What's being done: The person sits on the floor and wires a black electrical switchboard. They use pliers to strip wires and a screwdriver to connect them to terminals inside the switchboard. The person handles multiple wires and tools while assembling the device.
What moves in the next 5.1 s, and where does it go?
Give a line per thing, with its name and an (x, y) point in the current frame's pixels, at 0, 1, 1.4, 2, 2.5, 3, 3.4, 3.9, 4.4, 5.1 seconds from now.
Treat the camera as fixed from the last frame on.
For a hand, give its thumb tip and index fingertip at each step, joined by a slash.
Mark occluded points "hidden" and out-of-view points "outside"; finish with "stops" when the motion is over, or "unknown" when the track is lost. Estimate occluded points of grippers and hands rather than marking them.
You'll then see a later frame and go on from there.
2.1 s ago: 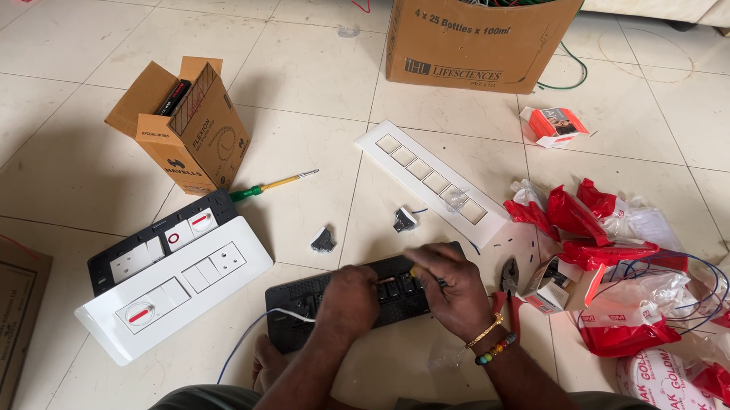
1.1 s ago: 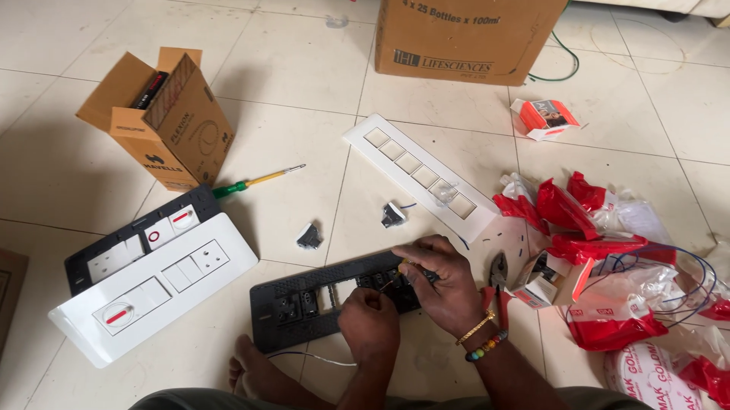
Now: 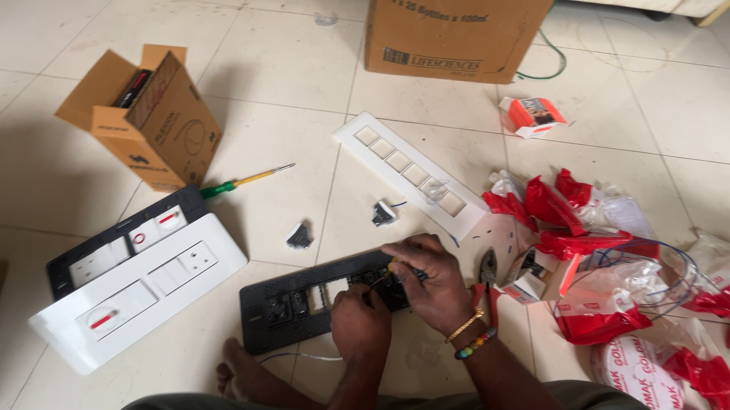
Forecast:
black switchboard panel: (340, 292) (340, 292) (317, 295) (317, 298) (319, 297) (315, 298) (319, 297) (331, 297) (328, 296) (323, 295)
small yellow screwdriver: (399, 269) (387, 262) (384, 262) (381, 262) (381, 263) hidden hidden hidden (378, 264) (382, 260)
long blue and white wire: (279, 354) (274, 344) (266, 343) (259, 335) (259, 330) (257, 332) (261, 329) (266, 326) (264, 328) (258, 325)
left hand: (372, 295)/(368, 294) (363, 289)/(357, 288) (363, 292)/(363, 270) (365, 287)/(365, 276) (364, 287)/(363, 279) (368, 283)/(366, 277) (371, 280)/(367, 274) (372, 278)/(366, 277) (375, 284)/(365, 274) (377, 286)/(366, 270)
right hand: (398, 266)/(385, 247) (389, 264)/(377, 238) (389, 265)/(374, 240) (388, 266)/(372, 242) (388, 267)/(371, 243) (377, 271)/(367, 249) (374, 270)/(369, 243) (385, 270)/(370, 244) (367, 270)/(376, 251) (366, 268)/(385, 256)

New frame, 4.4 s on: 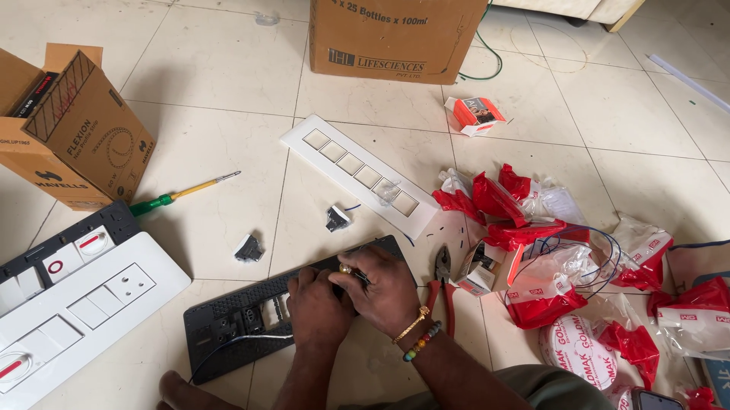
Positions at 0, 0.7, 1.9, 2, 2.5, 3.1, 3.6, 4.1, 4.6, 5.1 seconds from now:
small yellow screwdriver: (346, 270) (350, 265) (362, 259) (360, 263) (362, 260) (366, 251) (362, 255) stops
long blue and white wire: (226, 343) (218, 341) (211, 345) (212, 345) (218, 340) stops
left hand: (344, 289)/(333, 279) (346, 291)/(334, 275) (344, 293)/(339, 267) (345, 295)/(339, 268) (365, 275)/(352, 261) (364, 266)/(359, 254) (365, 269)/(354, 220) (368, 271)/(361, 233) (364, 271)/(362, 227) (359, 271)/(358, 226)
right hand: (335, 276)/(343, 256) (333, 274)/(352, 261) (367, 259)/(353, 246) (363, 262)/(347, 247) (354, 264)/(349, 239) (369, 259)/(369, 241) (366, 264)/(364, 245) (360, 265)/(357, 248) (353, 269)/(358, 254) (355, 273)/(355, 258)

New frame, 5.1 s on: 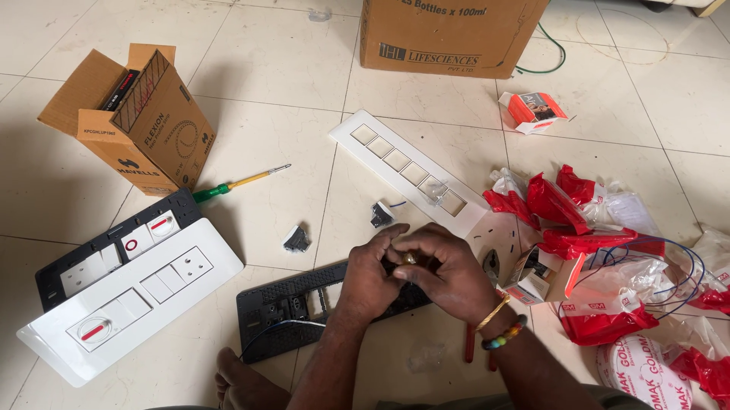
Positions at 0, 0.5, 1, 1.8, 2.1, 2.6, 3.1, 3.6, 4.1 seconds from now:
black switchboard panel: (338, 301) (338, 299) (338, 300) (339, 308) (389, 227) (341, 280) (366, 288) (368, 293) (367, 287)
small yellow screwdriver: (408, 260) (409, 255) (403, 262) (426, 260) (574, 266) (401, 309) (404, 290) (398, 284) hidden
long blue and white wire: (270, 326) (270, 326) (270, 326) (286, 356) (386, 322) (365, 339) (390, 353) (415, 367) (412, 380)
left hand: (405, 270)/(406, 225) (388, 294)/(383, 248) (375, 304)/(367, 270) (372, 306)/(354, 266) (406, 251)/(361, 224) (324, 264)/(309, 268) (374, 298)/(382, 305) (316, 278)/(310, 260) (352, 265)/(342, 263)
right hand: (402, 272)/(402, 257) (400, 257)/(431, 262) (409, 265)/(393, 248) (435, 252)/(440, 249) (583, 219)/(576, 210) (388, 318)/(383, 306) (391, 292)/(388, 283) (386, 291)/(375, 274) (365, 295)/(351, 284)

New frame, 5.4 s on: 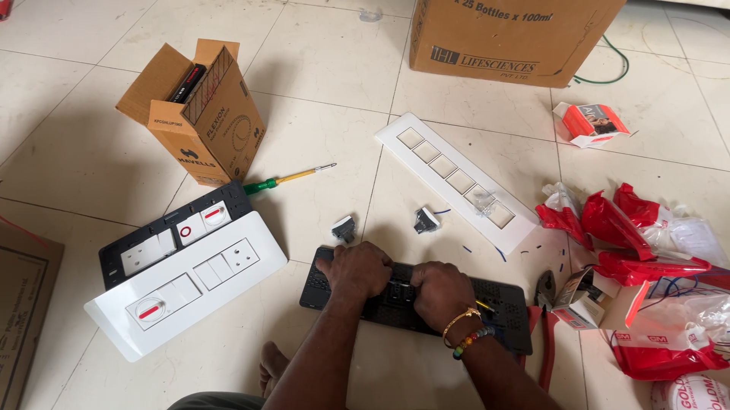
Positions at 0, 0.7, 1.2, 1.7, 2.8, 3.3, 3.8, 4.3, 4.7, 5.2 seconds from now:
black switchboard panel: (408, 296) (407, 301) (409, 301) (408, 303) (428, 310) stops
small yellow screwdriver: (481, 304) (431, 290) (430, 292) (434, 293) (471, 305) (496, 277) stops
red-handled pliers: (543, 309) (543, 309) (543, 309) (543, 309) (543, 309) (548, 311) (526, 303) (419, 305) (417, 299) (454, 289)
long blue and white wire: hidden hidden hidden hidden hidden (442, 227) (406, 201) (402, 197) (404, 199) (398, 223)
left hand: (384, 275)/(389, 270) (388, 279)/(389, 277) (388, 278)/(388, 279) (387, 279)/(388, 280) (403, 277)/(403, 273) (361, 264)/(362, 267) (381, 267)/(382, 273) (391, 269)/(389, 275) (393, 276)/(392, 279) (355, 284)/(365, 270)
right hand: (427, 292)/(417, 289) (419, 301)/(419, 299) (417, 301)/(417, 301) (418, 302)/(419, 301) (421, 282)/(420, 276) (523, 304)/(534, 286) (504, 327)/(511, 331) (430, 360)/(413, 323) (426, 351)/(420, 335) (450, 336)/(451, 324)

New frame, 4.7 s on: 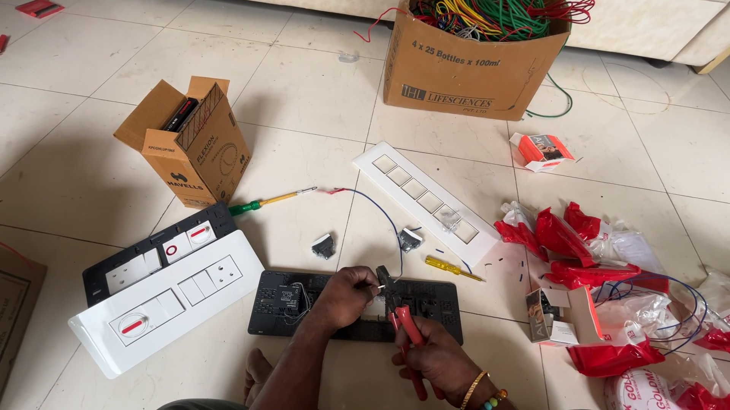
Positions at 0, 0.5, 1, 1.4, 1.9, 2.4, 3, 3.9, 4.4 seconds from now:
red-handled pliers: (397, 305) (430, 296) (467, 286) (459, 273) (459, 273) (459, 273) (455, 267) (456, 267) (435, 313)
long blue and white wire: (380, 208) (373, 226) stops
short white wire piece: hidden (362, 294) (403, 299) (402, 308) (395, 323) (399, 323) (400, 321) (406, 297) (391, 284)
left hand: (376, 290)/(375, 293) (340, 299)/(350, 285) (393, 303)/(393, 300) (387, 309)/(388, 305) (382, 323)/(381, 322) (384, 326)/(386, 326) (383, 327)/(384, 327) (395, 304)/(393, 306) (385, 288)/(386, 290)
right hand: (407, 358)/(402, 343) (429, 343)/(430, 333) (465, 324)/(471, 313) (415, 312)/(411, 306) (405, 323)/(409, 321) (410, 319)/(409, 320) (453, 287)/(458, 277) (453, 293)/(463, 287) (433, 366)/(434, 354)

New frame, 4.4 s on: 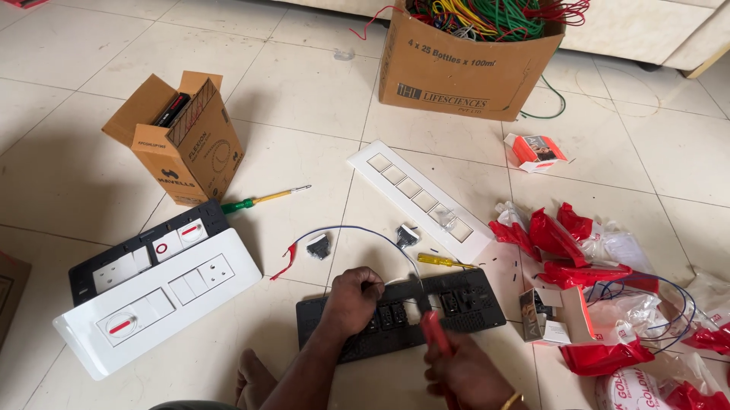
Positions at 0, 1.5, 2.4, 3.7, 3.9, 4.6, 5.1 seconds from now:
red-handled pliers: (428, 313) (415, 304) (511, 309) stops
short white wire piece: (384, 284) (390, 288) (389, 305) stops
left hand: (379, 287)/(379, 289) (406, 303)/(375, 295) (388, 311)/(387, 308) (384, 308)/(381, 307) stops
right hand: (425, 366)/(426, 354) (419, 362)/(404, 336) (398, 314)/(396, 310) (404, 298)/(401, 327) (400, 310)/(400, 305) (405, 304)/(402, 314) (404, 306)/(402, 303)

